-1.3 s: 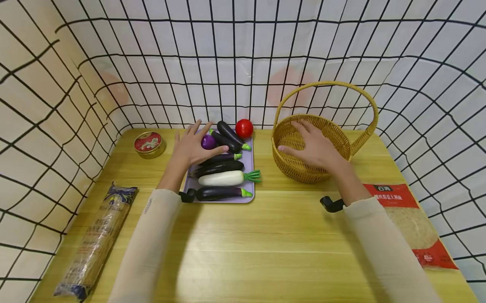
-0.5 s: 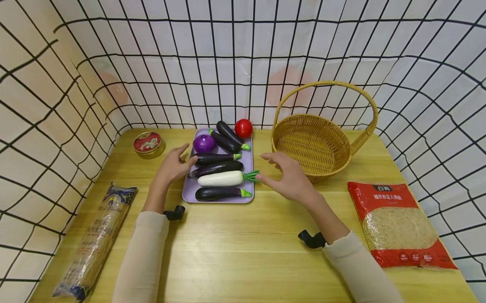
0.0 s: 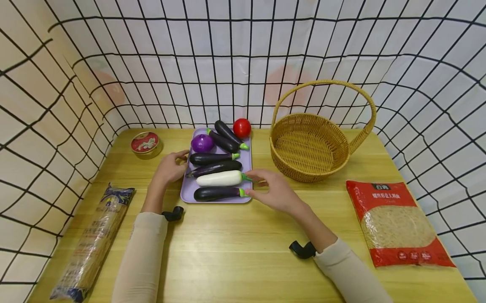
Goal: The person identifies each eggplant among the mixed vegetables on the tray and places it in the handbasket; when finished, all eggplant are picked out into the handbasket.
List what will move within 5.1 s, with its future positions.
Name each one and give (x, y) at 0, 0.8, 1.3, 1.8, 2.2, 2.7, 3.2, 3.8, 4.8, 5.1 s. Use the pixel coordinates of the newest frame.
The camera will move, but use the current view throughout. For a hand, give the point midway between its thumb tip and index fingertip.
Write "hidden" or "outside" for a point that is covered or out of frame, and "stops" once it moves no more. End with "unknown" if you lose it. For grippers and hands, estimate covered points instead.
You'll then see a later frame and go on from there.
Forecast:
dark eggplant with green stem: (219, 194) (220, 194) (218, 194) (233, 178) (265, 156) (298, 137) (302, 136) stops
right hand: (248, 184) (238, 193) (235, 193) (251, 179) (283, 160) (314, 142) (317, 138) (318, 136) (277, 151) (259, 157)

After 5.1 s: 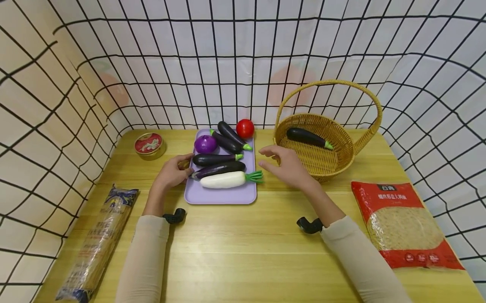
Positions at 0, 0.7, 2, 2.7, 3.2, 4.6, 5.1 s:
glossy purple eggplant with dark stem: (219, 169) (219, 169) (218, 169) (227, 164) (240, 156) (310, 140) (307, 144)
right hand: (263, 158) (247, 160) (237, 163) (241, 160) (261, 155) (326, 142) (324, 145)

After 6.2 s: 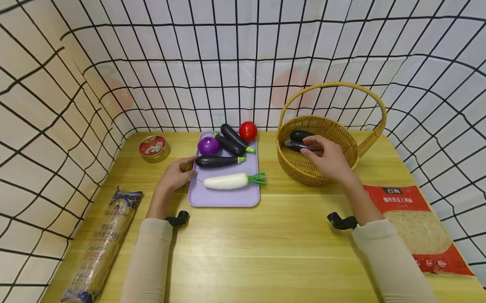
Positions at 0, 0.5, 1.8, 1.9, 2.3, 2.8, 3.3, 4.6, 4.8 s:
dark eggplant with green stem: (219, 161) (219, 161) (218, 161) (218, 161) (218, 166) (218, 163) (230, 155) (307, 148) (311, 149)
right hand: (305, 146) (265, 156) (237, 161) (237, 162) (237, 165) (239, 163) (252, 157) (326, 154) (330, 155)

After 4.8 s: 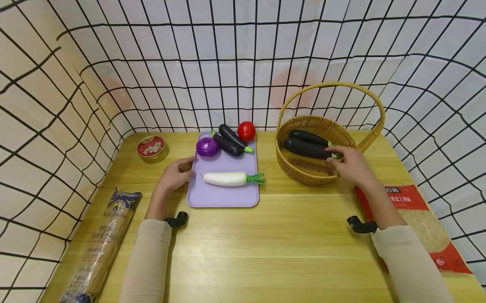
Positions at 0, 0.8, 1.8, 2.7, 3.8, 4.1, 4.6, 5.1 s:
dark eggplant with green stem: (309, 149) (306, 157) (294, 154) stops
purple eggplant with green stem: (227, 145) (227, 145) (227, 145) (227, 145) (227, 145) (228, 146) (233, 145) (248, 144)
right hand: (328, 155) (324, 156) (288, 150) (249, 148) (235, 148) (237, 150) (245, 149) (265, 148)

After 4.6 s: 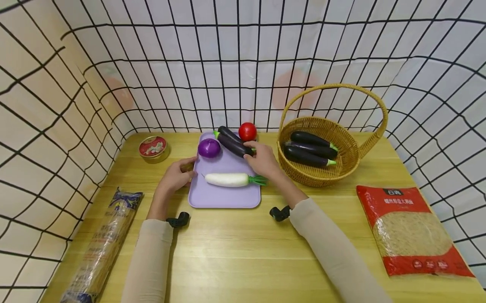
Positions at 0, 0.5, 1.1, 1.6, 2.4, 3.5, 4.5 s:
purple eggplant with green stem: (235, 146) (251, 145) (288, 149) (311, 157) (314, 169) stops
right hand: (247, 150) (268, 149) (305, 156) (329, 162) (326, 167) (281, 152) (251, 148)

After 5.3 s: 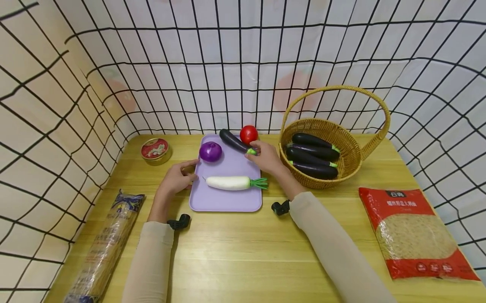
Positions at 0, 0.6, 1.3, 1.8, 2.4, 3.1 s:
slender dark eggplant with green stem: (236, 142) (235, 143) (238, 142) (256, 140) (299, 147) (310, 163)
right hand: (251, 149) (251, 149) (255, 149) (275, 147) (319, 154) (330, 170)

